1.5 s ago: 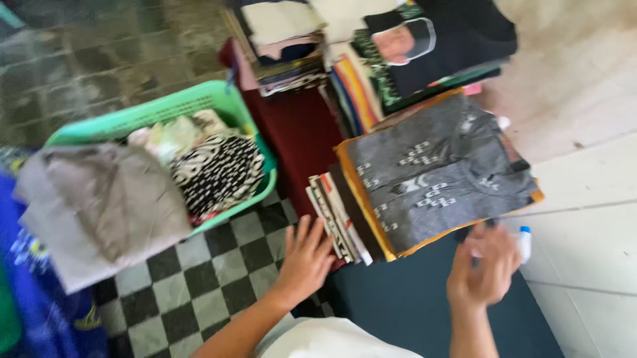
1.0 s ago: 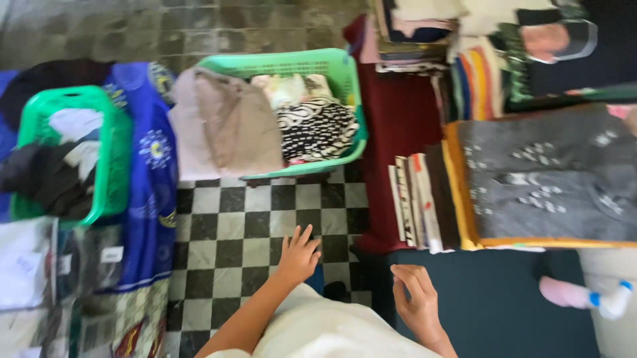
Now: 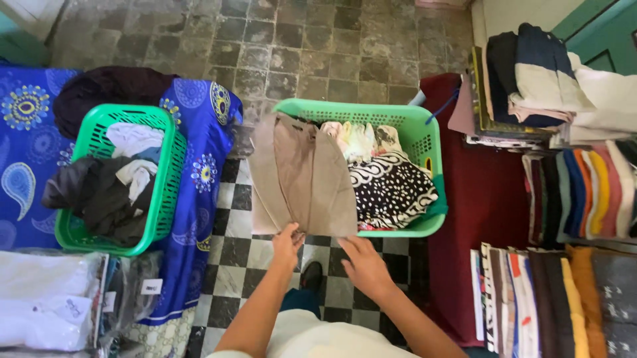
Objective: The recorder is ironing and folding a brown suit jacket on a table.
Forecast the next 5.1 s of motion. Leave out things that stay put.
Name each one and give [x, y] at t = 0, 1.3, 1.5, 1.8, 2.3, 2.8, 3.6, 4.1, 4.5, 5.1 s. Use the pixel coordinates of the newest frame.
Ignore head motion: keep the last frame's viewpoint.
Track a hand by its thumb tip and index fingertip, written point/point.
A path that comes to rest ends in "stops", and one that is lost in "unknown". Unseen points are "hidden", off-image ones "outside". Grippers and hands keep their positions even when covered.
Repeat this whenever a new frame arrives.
brown suit jacket: [302, 179] [340, 283] outside outside outside outside outside stops
left hand: [296, 225]/[293, 227] [393, 272]/[410, 281] [441, 294]/[456, 307] [524, 357]/outside outside outside outside outside outside outside
right hand: [344, 263]/[340, 241] outside outside outside outside outside outside outside outside outside

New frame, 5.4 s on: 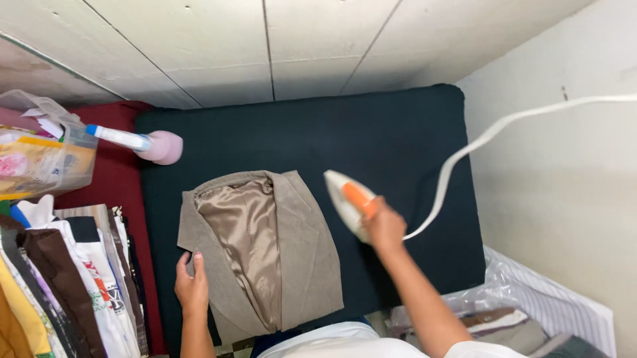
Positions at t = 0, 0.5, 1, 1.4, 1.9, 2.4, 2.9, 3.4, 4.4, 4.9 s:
brown suit jacket: [261, 254] [258, 255] [258, 255] [261, 256] [260, 251] [259, 249] [265, 252] [263, 259] [281, 261] [272, 252]
white and orange iron: [351, 204] [453, 222] [371, 266] [335, 202] [342, 133] [424, 132] [411, 125] stops
left hand: [201, 255]/[186, 254] [213, 279]/[211, 278] [222, 283]/[218, 275] [225, 285]/[219, 278] [223, 283]/[219, 277] [222, 280]/[219, 275] [207, 260]/[206, 266] [205, 246]/[212, 243] [184, 252]/[183, 242] [208, 261]/[218, 253]
right hand: [367, 214]/[376, 205] [457, 229]/[468, 223] [382, 272]/[392, 267] [348, 202]/[356, 193] [362, 127]/[368, 120] [433, 134]/[447, 126] [338, 181]/[339, 179] [295, 230]/[297, 217] [297, 350]/[295, 331] [219, 310]/[228, 263]

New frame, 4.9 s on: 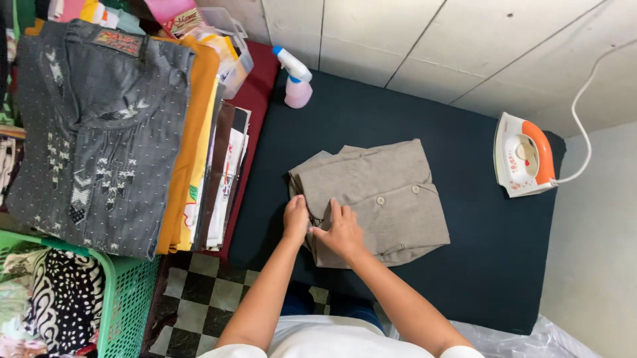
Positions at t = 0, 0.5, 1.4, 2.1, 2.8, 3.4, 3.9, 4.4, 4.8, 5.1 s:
brown suit jacket: [370, 204] [365, 201] [428, 204] [444, 227] [427, 207] [402, 211] [505, 215] outside [562, 144] outside
left hand: [300, 196]/[305, 196] [338, 202]/[340, 199] [319, 215]/[306, 215] [301, 177]/[292, 173] [337, 206]/[331, 200] [313, 234]/[281, 222] [325, 229]/[325, 200] unknown
right hand: [312, 230]/[333, 197] [345, 210]/[348, 200] [547, 213]/[544, 203] [594, 268]/[592, 257] [369, 215]/[370, 201] [348, 155]/[345, 140] outside unknown

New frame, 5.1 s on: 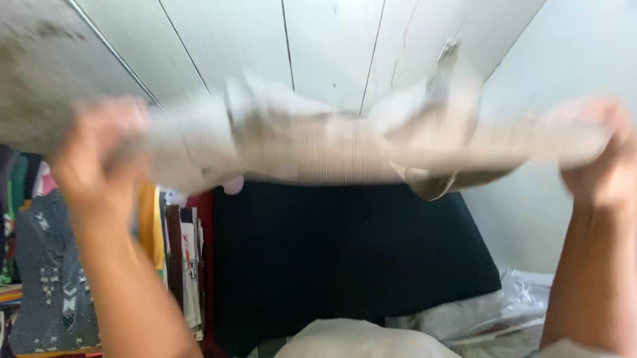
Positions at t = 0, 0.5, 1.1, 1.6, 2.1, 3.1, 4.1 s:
brown suit jacket: [338, 144] [322, 223] [319, 223] [321, 211] [318, 209] [314, 206] [315, 215]
left hand: [147, 155]/[141, 129] [259, 327]/[270, 315] [302, 276]/[301, 253] [296, 250]/[297, 240] [297, 245]/[299, 234] [291, 245]/[294, 233] [291, 248]/[294, 237]
right hand: [600, 138]/[569, 141] [430, 303]/[415, 301] [381, 259]/[381, 254] [305, 253]/[309, 237] [295, 222]/[299, 210] [304, 217]/[306, 209] [355, 218]/[356, 219]

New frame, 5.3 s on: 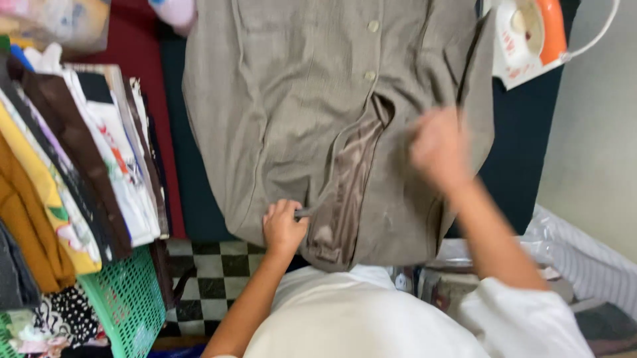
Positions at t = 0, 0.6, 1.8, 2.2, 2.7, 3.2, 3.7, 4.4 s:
brown suit jacket: [338, 114] [338, 136] [337, 115] [336, 112] [341, 113] [341, 109] [346, 120] [329, 148]
white and orange iron: [527, 38] [527, 38] [527, 38] [527, 38] [527, 38] [527, 38] [526, 38] [356, 186]
left hand: [304, 214]/[292, 204] [314, 280]/[317, 263] [327, 147]/[321, 137] [318, 123]/[311, 112] [316, 114]/[307, 100] [336, 136]/[323, 118] [332, 210]/[328, 185] [290, 230]/[289, 209]
right hand: [426, 140]/[425, 133] [368, 262]/[369, 255] [378, 131]/[382, 130] [388, 116]/[400, 105] [375, 128]/[379, 121] [371, 137]/[368, 132] [541, 42]/[567, 23] [358, 197]/[370, 184]

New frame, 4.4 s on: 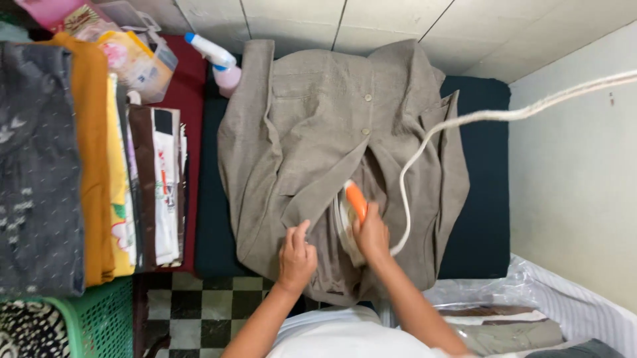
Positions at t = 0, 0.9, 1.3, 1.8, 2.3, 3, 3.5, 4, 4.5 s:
brown suit jacket: [338, 169] [331, 178] [330, 174] [322, 180] [324, 178] [337, 181] stops
white and orange iron: [351, 219] [326, 234] [322, 252] [354, 184] [358, 213] [349, 199] [335, 255] [335, 253] [344, 192]
left hand: [304, 242]/[305, 220] [299, 308]/[300, 318] [300, 304]/[300, 316] [302, 314]/[295, 325] [301, 311]/[289, 322] [303, 285]/[292, 278] [299, 285]/[290, 283] [304, 278]/[294, 278] [309, 278]/[300, 276]
right hand: [358, 218]/[368, 207] [327, 252]/[331, 240] [323, 267]/[324, 261] [358, 188]/[366, 181] [360, 216]/[378, 215] [356, 204]/[364, 192] [331, 271]/[328, 261] [324, 266]/[319, 257] [332, 183]/[339, 178]

